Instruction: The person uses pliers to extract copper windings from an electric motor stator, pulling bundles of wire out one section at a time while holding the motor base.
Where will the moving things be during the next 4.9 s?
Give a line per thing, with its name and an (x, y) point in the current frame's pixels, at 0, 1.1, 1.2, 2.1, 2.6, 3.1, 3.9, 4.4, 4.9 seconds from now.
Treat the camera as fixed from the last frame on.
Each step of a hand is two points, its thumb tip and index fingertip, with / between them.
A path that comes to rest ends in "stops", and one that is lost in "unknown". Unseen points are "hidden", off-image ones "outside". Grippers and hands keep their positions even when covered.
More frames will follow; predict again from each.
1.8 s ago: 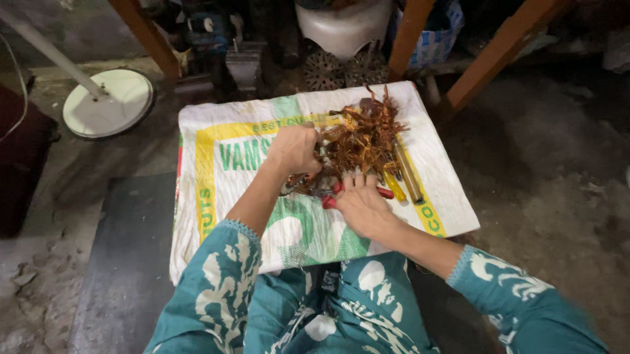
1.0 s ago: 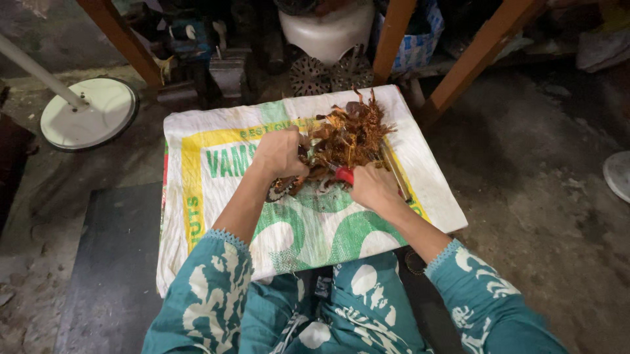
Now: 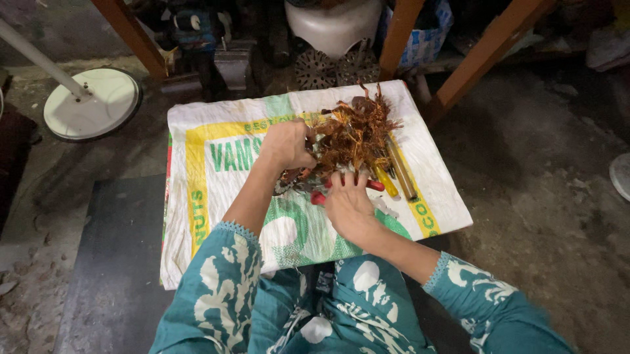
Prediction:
red-handled pliers: (333, 190) (343, 194) (357, 189) (329, 180) (321, 175) (348, 187) (351, 189) (352, 199) (345, 201)
right hand: (336, 204)/(339, 195) (354, 204)/(356, 201) (365, 203)/(368, 199) (340, 199)/(341, 194) (327, 194)/(330, 182) (358, 203)/(359, 199) (363, 202)/(368, 194) (356, 219)/(361, 207) (312, 194)/(315, 177)

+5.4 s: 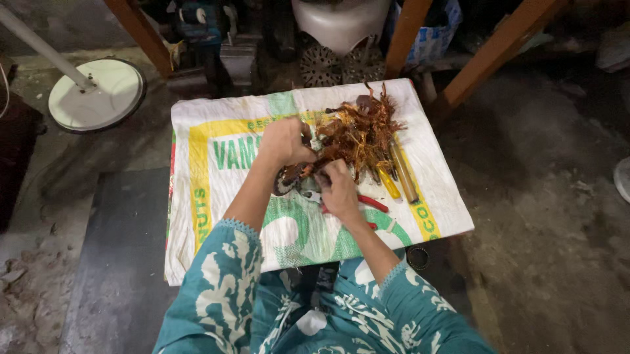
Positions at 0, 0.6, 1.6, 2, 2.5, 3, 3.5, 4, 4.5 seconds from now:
left hand: (309, 159)/(305, 140) (309, 160)/(305, 141) (320, 122)/(301, 136) (314, 119)/(303, 102) (285, 169)/(245, 147) (294, 183)/(283, 174) (294, 181)/(283, 169) (295, 182)/(284, 169) (297, 173)/(289, 171)
right hand: (319, 178)/(321, 170) (327, 171)/(331, 164) (328, 170)/(331, 165) (326, 171)/(331, 165) (327, 169)/(330, 162) stops

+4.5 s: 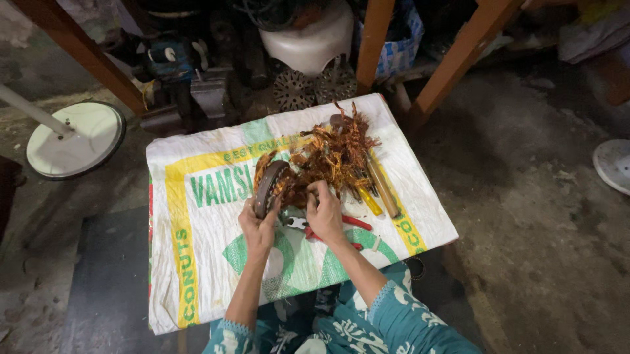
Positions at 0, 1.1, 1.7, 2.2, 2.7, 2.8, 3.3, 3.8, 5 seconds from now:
red-handled pliers: (325, 228) (325, 231) (319, 225) (337, 199) (327, 205) (334, 204) (337, 199) (314, 207) (314, 191)
left hand: (277, 203)/(270, 202) (266, 205)/(252, 199) (265, 202)/(255, 200) stops
right hand: (310, 194)/(312, 187) (313, 244)/(326, 224) (330, 234)/(321, 222) (324, 212)/(327, 204) (304, 213)/(311, 201) (308, 214)/(317, 201) (316, 209)/(321, 200) (320, 223)/(329, 210) (318, 203)/(320, 182)

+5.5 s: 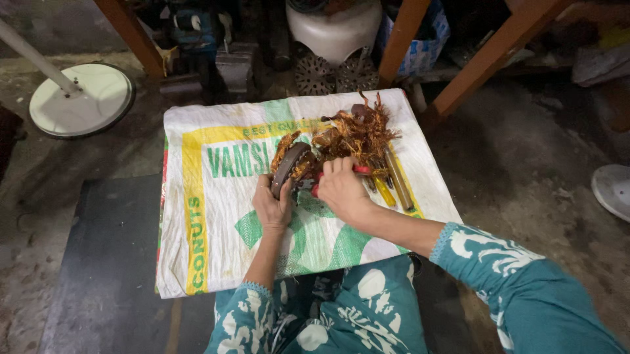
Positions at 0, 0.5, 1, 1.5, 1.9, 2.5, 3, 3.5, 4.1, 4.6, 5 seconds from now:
red-handled pliers: (327, 178) (353, 196) (352, 189) (333, 182) (329, 185) (328, 181) (326, 184) (337, 191) (349, 200) (325, 212) (324, 211)
left hand: (288, 179)/(275, 180) (284, 177)/(272, 188) (287, 179)/(273, 187) (288, 179)/(274, 186) (288, 180)/(274, 187) (289, 180)/(274, 186) (291, 180)/(275, 188) (290, 181)/(275, 188) (291, 181)/(275, 190) (277, 176)/(272, 187) (264, 173)/(265, 175)
right hand: (335, 189)/(341, 180) (366, 207)/(350, 198) (369, 205)/(365, 196) (341, 195)/(343, 174) (338, 200)/(339, 180) (337, 194)/(338, 175) (344, 196)/(336, 184) (348, 202)/(352, 195) (365, 218)/(361, 209) (335, 236)/(338, 229) (330, 235)/(336, 222)

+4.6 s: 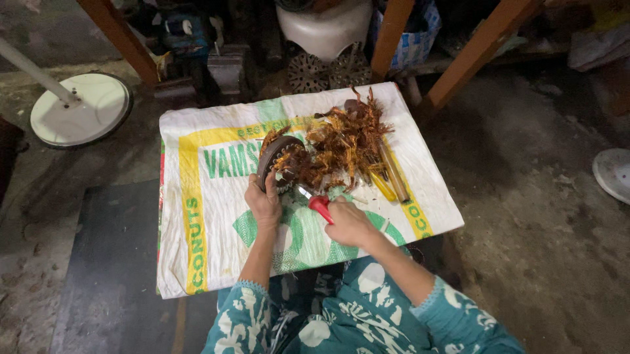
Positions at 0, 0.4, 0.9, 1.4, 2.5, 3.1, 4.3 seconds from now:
red-handled pliers: (321, 206) (320, 204) (323, 203) (323, 197) (318, 193) (318, 202) (337, 179)
left hand: (272, 172)/(268, 183) (259, 170)/(260, 172) (254, 171)/(255, 173) (253, 171)/(255, 170) (269, 173)/(256, 166) (271, 172)/(259, 167) (281, 180)/(264, 176)
right hand: (332, 228)/(335, 221) (327, 227)/(332, 215) (325, 223)/(331, 210) (326, 221)/(330, 208) (332, 212)/(334, 209) (327, 227)/(317, 222) (353, 178)/(327, 167)

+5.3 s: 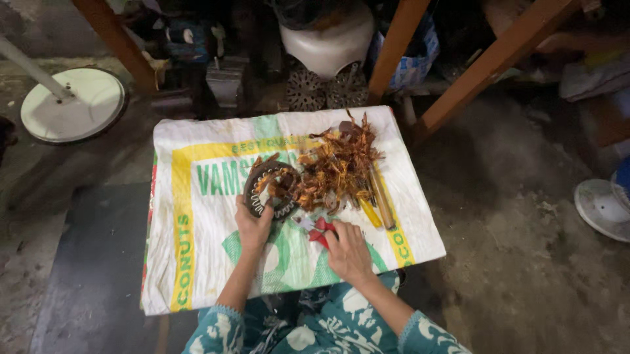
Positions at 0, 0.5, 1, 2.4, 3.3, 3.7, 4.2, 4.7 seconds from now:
red-handled pliers: (321, 231) (319, 233) (319, 234) (324, 220) (323, 214) (325, 219) (324, 210) (324, 206)
right hand: (331, 247)/(328, 235) (330, 246)/(327, 233) (329, 244)/(326, 231) (330, 234)/(330, 220) (328, 234)/(330, 218) (326, 242)/(333, 229) (326, 238)/(332, 228) (324, 221)/(329, 217)

